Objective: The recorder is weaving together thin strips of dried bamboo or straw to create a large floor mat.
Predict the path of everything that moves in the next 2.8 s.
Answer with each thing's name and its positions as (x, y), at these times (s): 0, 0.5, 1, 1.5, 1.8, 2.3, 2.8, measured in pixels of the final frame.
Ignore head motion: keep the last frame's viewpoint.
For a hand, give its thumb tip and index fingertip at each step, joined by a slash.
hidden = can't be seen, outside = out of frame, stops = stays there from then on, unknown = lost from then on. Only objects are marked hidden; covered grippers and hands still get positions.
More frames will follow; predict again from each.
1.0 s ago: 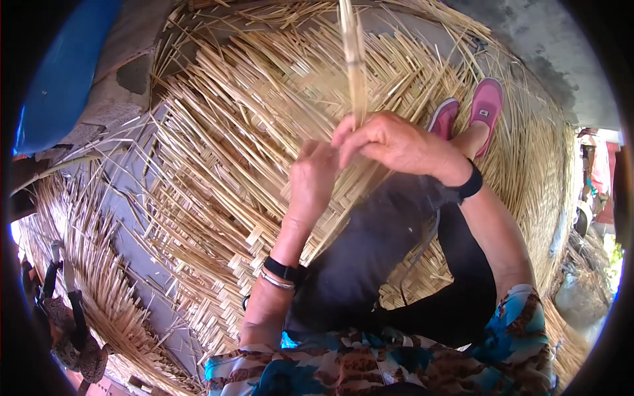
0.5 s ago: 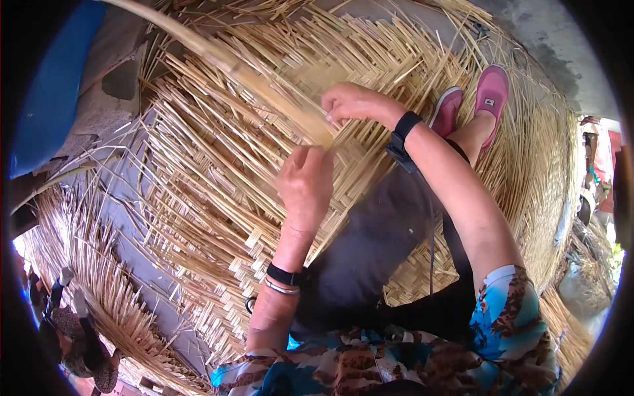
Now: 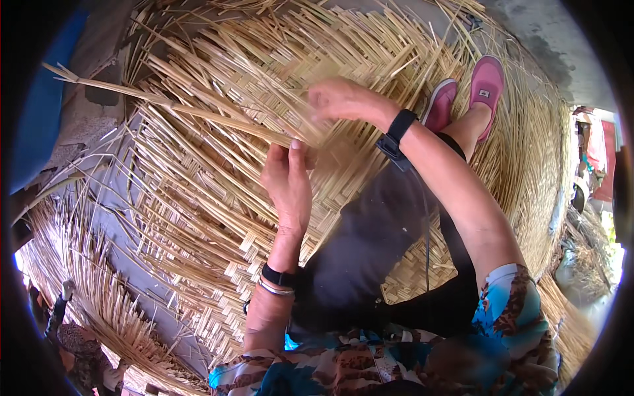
pale flat dried reed strip: hidden (242, 44) (353, 34) (365, 23) stops
left hand: (296, 141)/(301, 143) (295, 137)/(305, 140) (286, 165)/(283, 141) (278, 225)/(273, 210) (286, 242)/(281, 229) (266, 260)/(258, 253) (292, 274)/(288, 272)
right hand: (313, 118)/(324, 109) (311, 117)/(308, 111) (342, 105)/(327, 108) (311, 108)/(306, 99) (302, 112)/(310, 106) (325, 80)/(326, 61) (527, 270)/(524, 242)

